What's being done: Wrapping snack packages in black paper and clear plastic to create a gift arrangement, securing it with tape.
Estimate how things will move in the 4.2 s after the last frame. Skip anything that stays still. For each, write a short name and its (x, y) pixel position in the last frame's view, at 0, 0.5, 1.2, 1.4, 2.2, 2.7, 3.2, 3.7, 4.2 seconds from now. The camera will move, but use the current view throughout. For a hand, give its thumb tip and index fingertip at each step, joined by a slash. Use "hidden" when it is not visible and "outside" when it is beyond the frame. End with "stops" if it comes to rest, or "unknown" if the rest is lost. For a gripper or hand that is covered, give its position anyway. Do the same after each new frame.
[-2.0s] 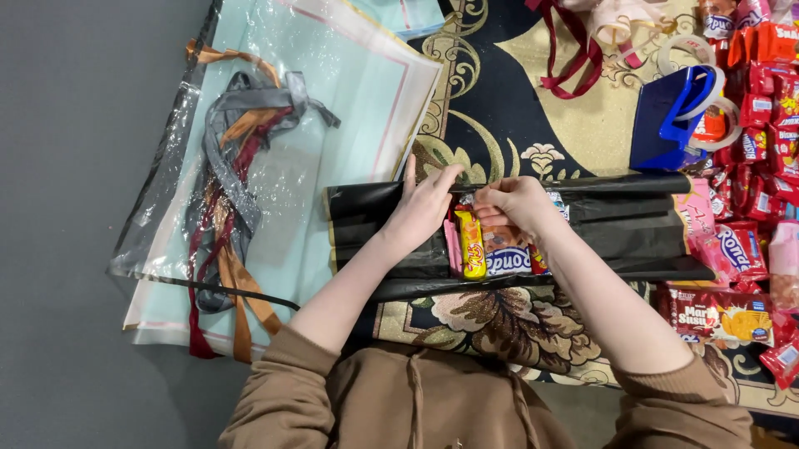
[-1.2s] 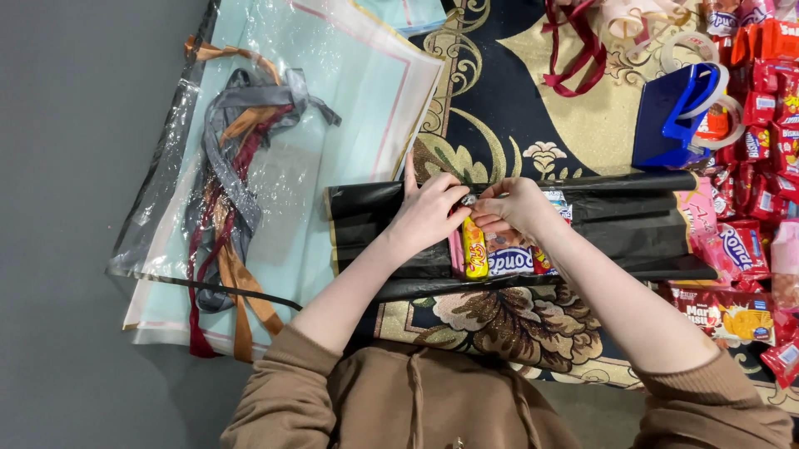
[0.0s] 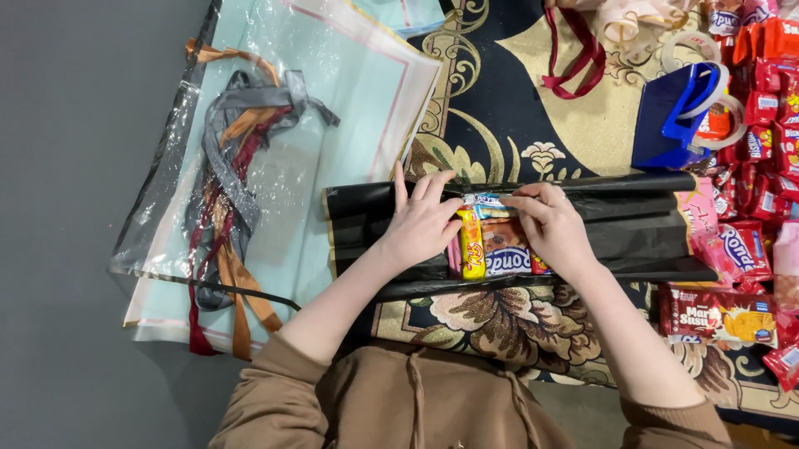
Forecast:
clear plastic sheet with black border: (256, 150) (256, 150) (275, 166) (387, 181) (516, 217) (523, 227) (523, 219) (528, 222) (527, 232)
left hand: (461, 223)/(458, 204) (468, 250)/(466, 203) (344, 167)/(354, 151) (441, 238)/(456, 230) (444, 305)/(447, 303) (457, 300)/(457, 298) (461, 282)/(464, 266) (442, 275)/(451, 292) (452, 278)/(468, 294)
right hand: (524, 211)/(506, 204) (488, 283)/(501, 213) (505, 252)/(540, 196) (521, 248)/(556, 234) (556, 294)/(562, 295) (478, 283)/(480, 283) (481, 281)/(478, 278) (461, 289)/(456, 283) (466, 286)/(468, 287)

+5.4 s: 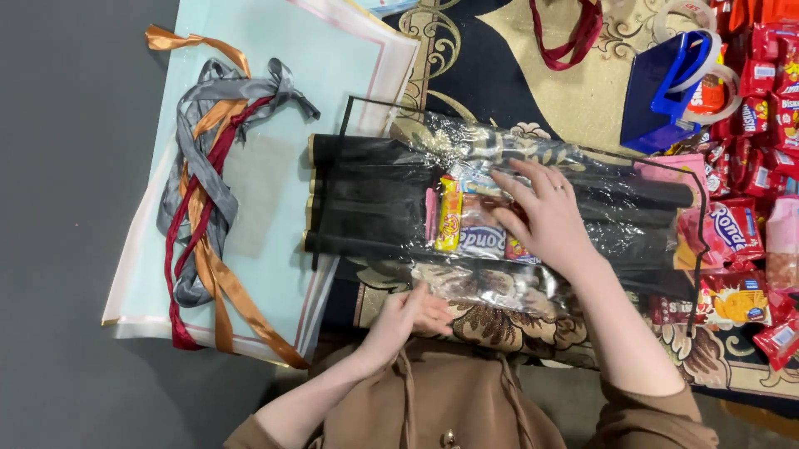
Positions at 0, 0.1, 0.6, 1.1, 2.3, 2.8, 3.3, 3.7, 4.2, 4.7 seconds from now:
black paper bundle of snack packets: (496, 218) (495, 216) (497, 216) (493, 213) (490, 178) (495, 245) (497, 236) (493, 228) (486, 201) (484, 213)
clear plastic sheet with black border: (509, 212) (515, 212) (503, 212) (500, 209) (490, 173) (498, 246) (499, 238) (496, 234) (492, 207) (488, 218)
left hand: (422, 281)/(447, 306) (463, 323)/(472, 340) (466, 278)/(473, 265) (453, 277)/(458, 272) (383, 208)/(446, 200) (434, 135)/(485, 177) (436, 213)/(467, 185) (476, 191)/(474, 179) (482, 165)/(484, 152) (489, 166)/(492, 160)
right hand: (495, 209)/(493, 174) (489, 208)/(486, 168) (488, 161)/(477, 157) (486, 161)/(487, 163) (517, 196)/(523, 159) (517, 292)/(514, 266) (483, 291)/(490, 262) (461, 279)/(472, 237) (461, 262)/(482, 175) (454, 279)/(474, 186)

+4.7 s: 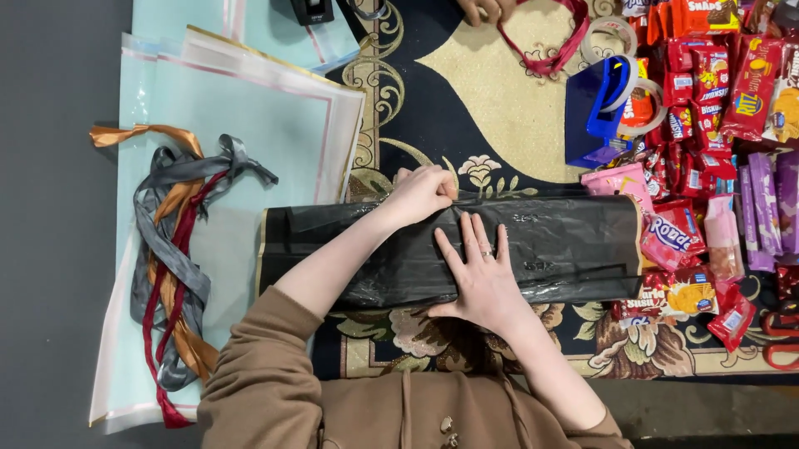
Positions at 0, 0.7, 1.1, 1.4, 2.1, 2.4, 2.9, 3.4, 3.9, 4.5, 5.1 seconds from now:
clear plastic sheet with black border: (454, 256) (454, 262) (455, 265) (452, 269) stops
left hand: (449, 203)/(451, 197) (436, 232)/(447, 212) (431, 228)/(444, 213) (351, 220)/(363, 214) (384, 220)/(390, 215) (385, 222)/(390, 217) (386, 222)/(388, 218) (390, 220)/(389, 220) (393, 221)/(393, 222) (401, 224)/(394, 218) (391, 220)/(383, 225)
right hand: (431, 319)/(436, 231) (430, 331)/(443, 239) (466, 242)/(472, 210) (469, 242)/(471, 213) (465, 242)/(471, 210) (399, 232)/(398, 224) (396, 226)/(402, 227) (399, 219)/(407, 221) (405, 211)/(414, 210) (424, 225)/(429, 222) (404, 224)/(407, 219)

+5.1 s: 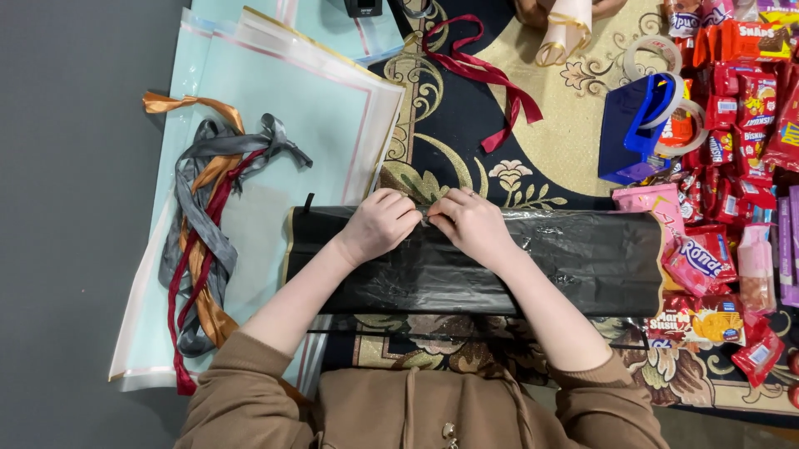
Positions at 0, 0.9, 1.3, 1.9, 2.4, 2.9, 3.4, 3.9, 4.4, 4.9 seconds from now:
left hand: (420, 214)/(410, 218) (418, 211)/(410, 214) (429, 272)/(432, 219) (431, 262)/(433, 215) (428, 258)/(434, 216) (428, 260)/(434, 218) (431, 283)/(442, 218) (430, 267)/(437, 222) (442, 245)/(441, 215) (440, 244)/(434, 220)
right hand: (431, 219)/(434, 215) (529, 197)/(526, 200) (530, 202)/(541, 181) (539, 192)/(535, 185) (684, 199)/(685, 212) (634, 196)/(641, 209) (594, 218)/(622, 184) (563, 202)/(564, 194) (485, 221)/(491, 222) (577, 201)/(578, 196)

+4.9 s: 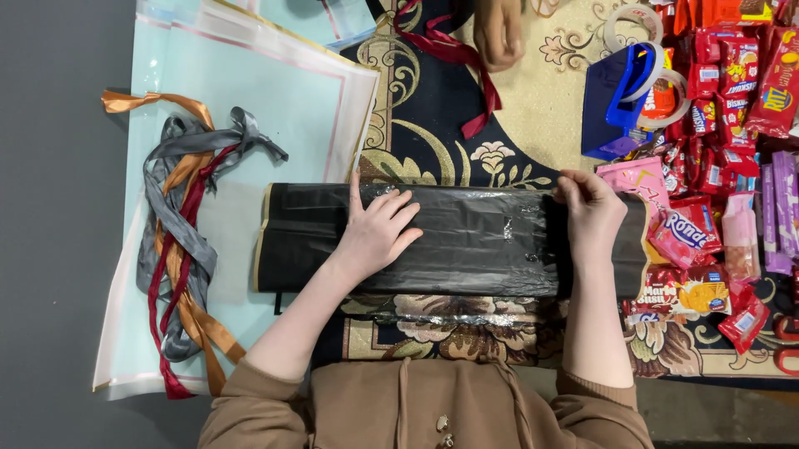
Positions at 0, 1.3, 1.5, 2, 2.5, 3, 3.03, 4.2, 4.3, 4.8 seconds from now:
left hand: (424, 230)/(417, 206) (466, 309)/(482, 244) (464, 298)/(483, 243) (452, 249)/(448, 200) (450, 248)/(443, 203) (448, 247)/(441, 204) (448, 247)/(441, 203) (451, 239)/(446, 203) stops
right hand: (561, 179)/(562, 173) (495, 199)/(492, 195) (495, 191)/(493, 192) (493, 206)/(487, 200) (664, 191)/(673, 207) (631, 197)/(634, 197) (631, 196)/(635, 197) (625, 182)/(634, 179) (648, 156)/(650, 151) (640, 117)/(644, 124)

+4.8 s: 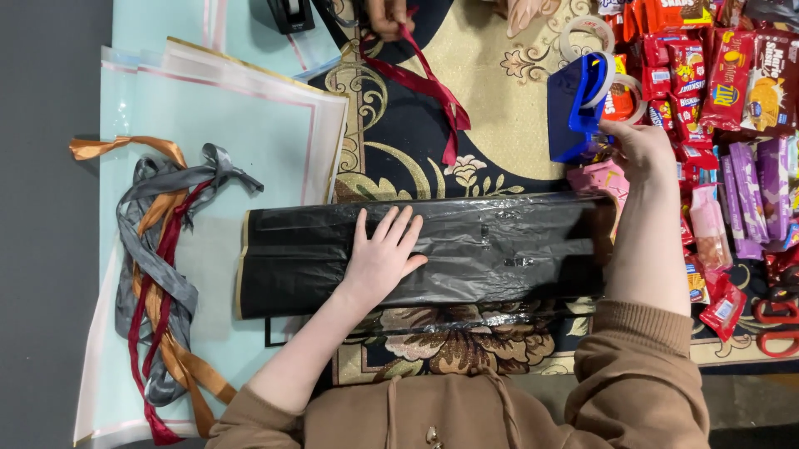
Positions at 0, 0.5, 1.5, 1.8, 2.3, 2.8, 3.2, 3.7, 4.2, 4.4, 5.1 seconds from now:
strip of clear tape: hidden (598, 148) (560, 166) (487, 206) (481, 206) (480, 205) (480, 206) hidden hidden hidden hidden
right hand: (598, 122)/(604, 129) (588, 152)/(599, 156) (561, 159)/(563, 156) (489, 208)/(491, 204) (480, 210)/(484, 206) (478, 211)/(487, 200) (484, 221)/(482, 212) (553, 171)/(550, 158) (597, 121)/(605, 133) (610, 125)/(612, 136) (585, 157)/(586, 156)

